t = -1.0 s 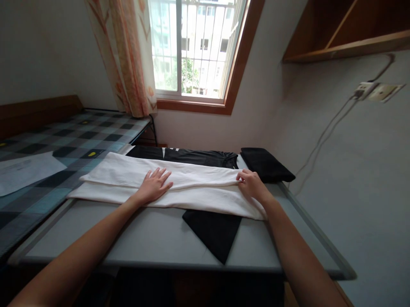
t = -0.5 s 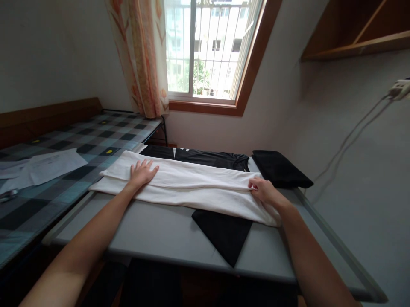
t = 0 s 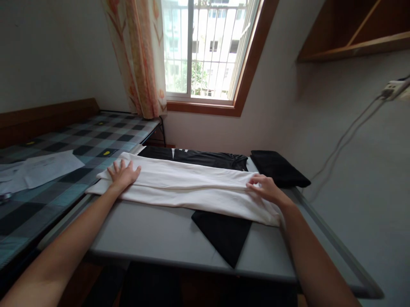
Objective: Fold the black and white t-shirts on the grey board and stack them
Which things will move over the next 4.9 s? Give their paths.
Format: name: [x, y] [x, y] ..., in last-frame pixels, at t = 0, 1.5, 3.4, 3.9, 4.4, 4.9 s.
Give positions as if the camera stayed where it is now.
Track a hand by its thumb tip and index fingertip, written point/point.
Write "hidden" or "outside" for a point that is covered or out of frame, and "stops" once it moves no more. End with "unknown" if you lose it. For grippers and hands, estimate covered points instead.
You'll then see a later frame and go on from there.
left hand: [140, 166]/[132, 162] [160, 166]/[155, 160] [119, 161]/[110, 165] [176, 171]/[170, 170] [176, 175]/[168, 167] [173, 176]/[173, 170]
right hand: [246, 184]/[247, 187] [239, 177]/[242, 172] stops

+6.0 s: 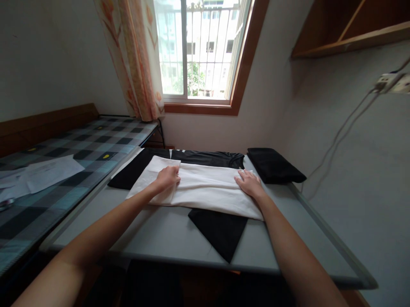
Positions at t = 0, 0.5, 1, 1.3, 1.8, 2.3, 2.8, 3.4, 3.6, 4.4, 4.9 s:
left hand: [177, 178]/[178, 175] [177, 179]/[178, 173] [176, 175]/[178, 177] [175, 175]/[176, 180] [186, 171]/[185, 166] [186, 175]/[186, 170] [189, 182]/[189, 175] stops
right hand: [236, 177]/[238, 171] [236, 177]/[238, 171] [236, 177]/[238, 171] [236, 177]/[238, 171] [236, 177]/[238, 171] [243, 171]/[245, 166] [248, 178]/[258, 183] [247, 180]/[255, 186] [251, 178]/[254, 184] [249, 183]/[252, 180] [214, 166]/[216, 161]

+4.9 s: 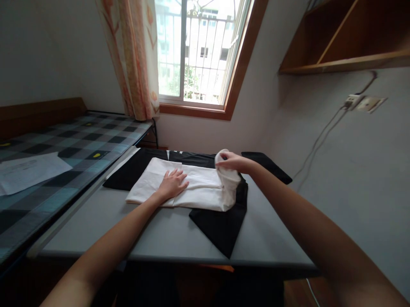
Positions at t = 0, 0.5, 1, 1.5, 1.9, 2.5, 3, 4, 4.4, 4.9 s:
white t-shirt: [191, 185] [184, 184] [181, 183] [181, 183] [181, 182] [180, 185] [179, 185] [180, 185] [181, 185] [189, 181]
left hand: [188, 183]/[187, 176] [199, 191]/[200, 185] [199, 204]/[207, 203] [194, 204]/[201, 204] [186, 208]/[194, 203] [181, 184]/[175, 179] [179, 181]/[177, 178] [186, 177]/[181, 178] [190, 184]/[187, 174] [188, 176]/[187, 170]
right hand: [214, 167]/[215, 163] [215, 170]/[213, 169] [202, 167]/[202, 167] [197, 166]/[199, 167] [191, 165]/[192, 166] [215, 163]/[213, 165] [216, 170]/[215, 173] [211, 173]/[216, 170] [206, 179]/[210, 171] [215, 167]/[215, 158]

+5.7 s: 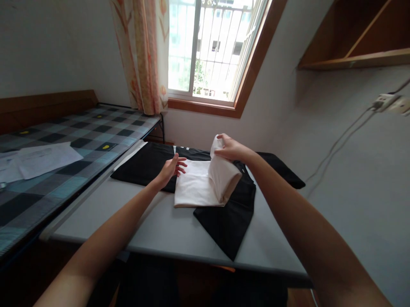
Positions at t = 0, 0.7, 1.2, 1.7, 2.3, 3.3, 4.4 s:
white t-shirt: [209, 180] [197, 180] [196, 181] [197, 181] [207, 128] [203, 167] [201, 167]
left hand: [178, 152]/[187, 161] [188, 168]/[187, 160] [186, 171]/[181, 164] [191, 171]/[191, 167] [205, 133]/[222, 110] [187, 175]/[191, 172] [176, 177]/[183, 175]
right hand: [212, 155]/[214, 139] [209, 171]/[210, 166] [211, 172]/[212, 169] [212, 174]/[214, 169] [221, 172]/[222, 168] [220, 185]/[218, 177] [220, 180]/[215, 179]

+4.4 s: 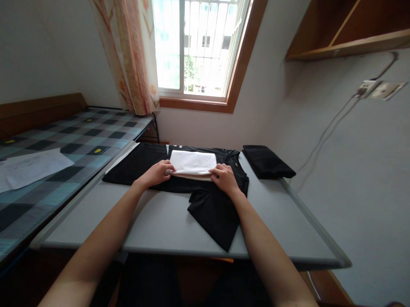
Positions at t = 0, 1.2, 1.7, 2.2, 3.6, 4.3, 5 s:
left hand: [169, 175]/[175, 174] [168, 173]/[171, 175] [178, 167]/[182, 166] [185, 175]/[190, 168] [189, 174]/[188, 165] [180, 171]/[180, 164] [180, 171]/[180, 164]
right hand: [212, 175]/[208, 174] [215, 177]/[212, 174] [208, 174]/[212, 179] [208, 175]/[210, 178] [202, 176]/[201, 168] [205, 175]/[207, 168] [205, 176]/[207, 168]

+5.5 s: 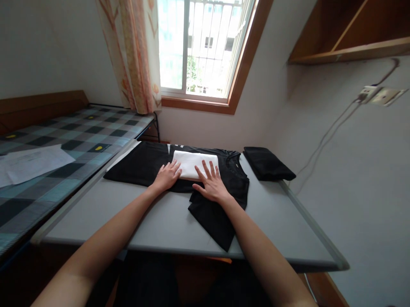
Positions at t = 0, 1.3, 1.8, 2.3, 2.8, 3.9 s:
right hand: [193, 186]/[195, 166] [219, 167]/[214, 165] [220, 170]/[216, 163] [213, 171]/[212, 167] [209, 174]/[208, 171] [209, 175]/[207, 171]

